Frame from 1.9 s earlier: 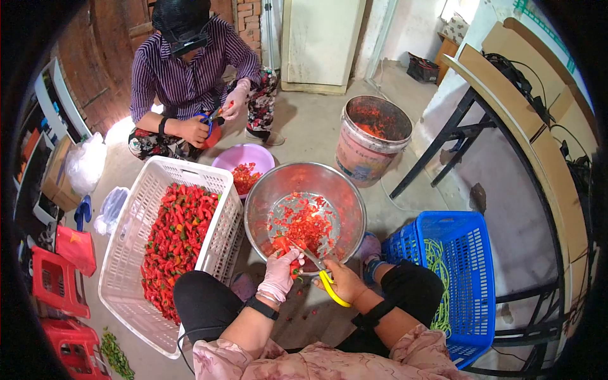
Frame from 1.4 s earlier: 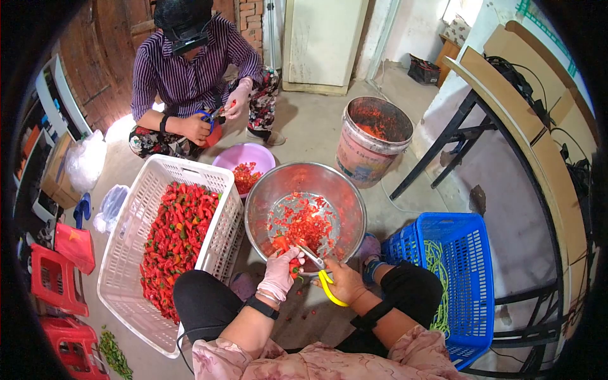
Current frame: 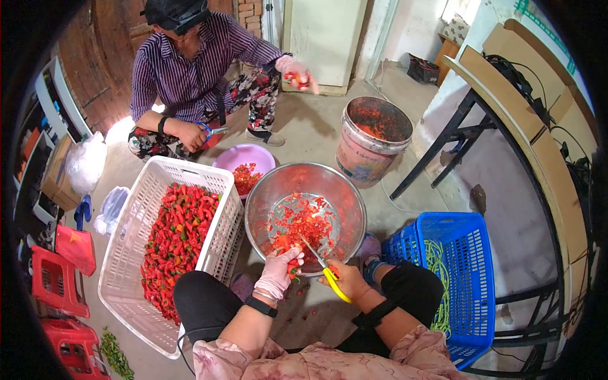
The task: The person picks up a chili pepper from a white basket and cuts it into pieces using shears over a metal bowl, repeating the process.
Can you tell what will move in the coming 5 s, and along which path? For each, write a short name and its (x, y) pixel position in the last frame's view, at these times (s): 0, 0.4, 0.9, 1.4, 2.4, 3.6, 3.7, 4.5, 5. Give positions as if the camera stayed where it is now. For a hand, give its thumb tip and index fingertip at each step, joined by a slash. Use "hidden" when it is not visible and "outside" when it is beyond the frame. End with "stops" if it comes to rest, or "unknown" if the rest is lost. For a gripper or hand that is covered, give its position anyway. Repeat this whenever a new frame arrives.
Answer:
left hand: (296, 249)/(297, 249) (296, 250)/(297, 248) (292, 247)/(295, 246) (293, 246)/(295, 247) (291, 246)/(291, 247) (293, 247)/(295, 249) (293, 247)/(293, 249) (290, 248)/(291, 248) (292, 277)/(288, 277)
right hand: (319, 282)/(327, 265) (318, 283)/(327, 260) (318, 284)/(327, 266) (318, 283)/(325, 265) (315, 284)/(323, 268) (320, 284)/(320, 275) (319, 285)/(319, 276) (318, 284)/(324, 274) (323, 270)/(326, 265)

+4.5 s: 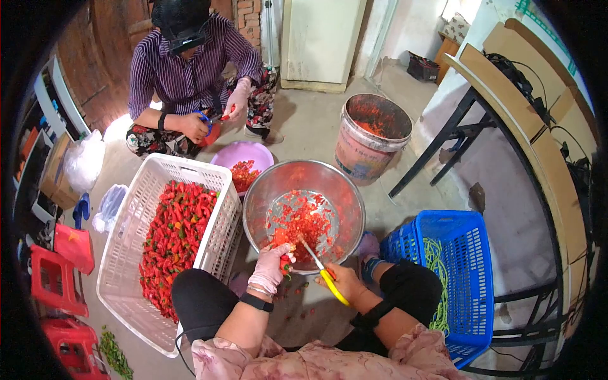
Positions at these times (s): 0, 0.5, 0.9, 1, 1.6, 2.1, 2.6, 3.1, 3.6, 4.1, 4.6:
handful of red chili peppers: (284, 258) (286, 269) (282, 264) (282, 270) (280, 260) (290, 264) (299, 264) (300, 262) (303, 261) (296, 260) (293, 262)
left hand: (288, 245)/(289, 246) (289, 275)/(286, 275) (290, 256)/(292, 261) (293, 260)/(294, 263) (287, 254)/(277, 250) (285, 248)/(291, 252) (296, 250)/(303, 257) (300, 251)/(300, 250) (304, 253)/(300, 250) (294, 250)/(293, 248) (294, 250)/(296, 251)
right hand: (316, 282)/(322, 272) (321, 268)/(325, 263) (315, 288)/(315, 279) (314, 291)/(314, 280) (324, 288)/(324, 269) (313, 281)/(318, 271) (310, 275)/(320, 262) (309, 273)/(322, 262) (310, 274)/(323, 255) (316, 276)/(323, 259) (314, 279)/(323, 262)

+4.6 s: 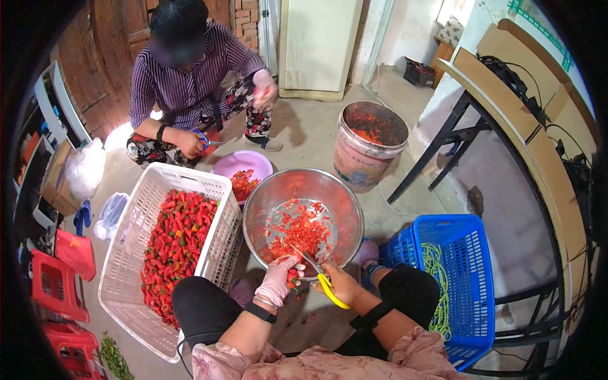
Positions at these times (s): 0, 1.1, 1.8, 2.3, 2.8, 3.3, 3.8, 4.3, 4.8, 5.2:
right hand: (313, 285)/(322, 268) (316, 284)/(324, 266) (317, 284)/(325, 267) (314, 287)/(324, 270) (314, 285)/(322, 268) (312, 288)/(324, 269) (318, 283)/(322, 268) (313, 283)/(317, 273) (317, 286)/(315, 279) (316, 283)/(316, 279)

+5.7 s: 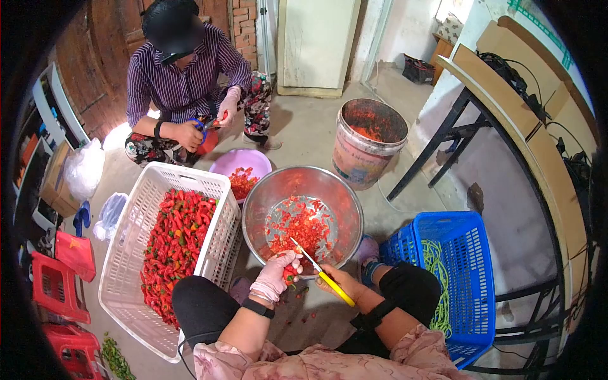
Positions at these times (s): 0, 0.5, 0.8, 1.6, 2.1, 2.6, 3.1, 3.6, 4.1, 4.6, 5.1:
yellow-handled shears: (321, 271) (322, 270) (321, 272) (325, 269) (311, 283) (318, 274) stops
handful of red chili peppers: (289, 267) (289, 265) (289, 267) (285, 270) (285, 267) (284, 267) (291, 269) (298, 277) (296, 274) stops
left hand: (292, 251)/(298, 256) (290, 250)/(295, 253) (292, 252)/(297, 254) (275, 246)/(288, 263) (270, 244)/(288, 260) (283, 249)/(284, 248) (288, 254)/(292, 258) (301, 260)/(304, 265) (298, 258)/(302, 261) stops
right hand: (315, 284)/(315, 274) (315, 283)/(323, 261) (312, 286)/(321, 267) (320, 279)/(320, 269) (306, 295)/(309, 281) (311, 287)/(317, 275) (313, 286)/(322, 273) (315, 282)/(327, 267) stops

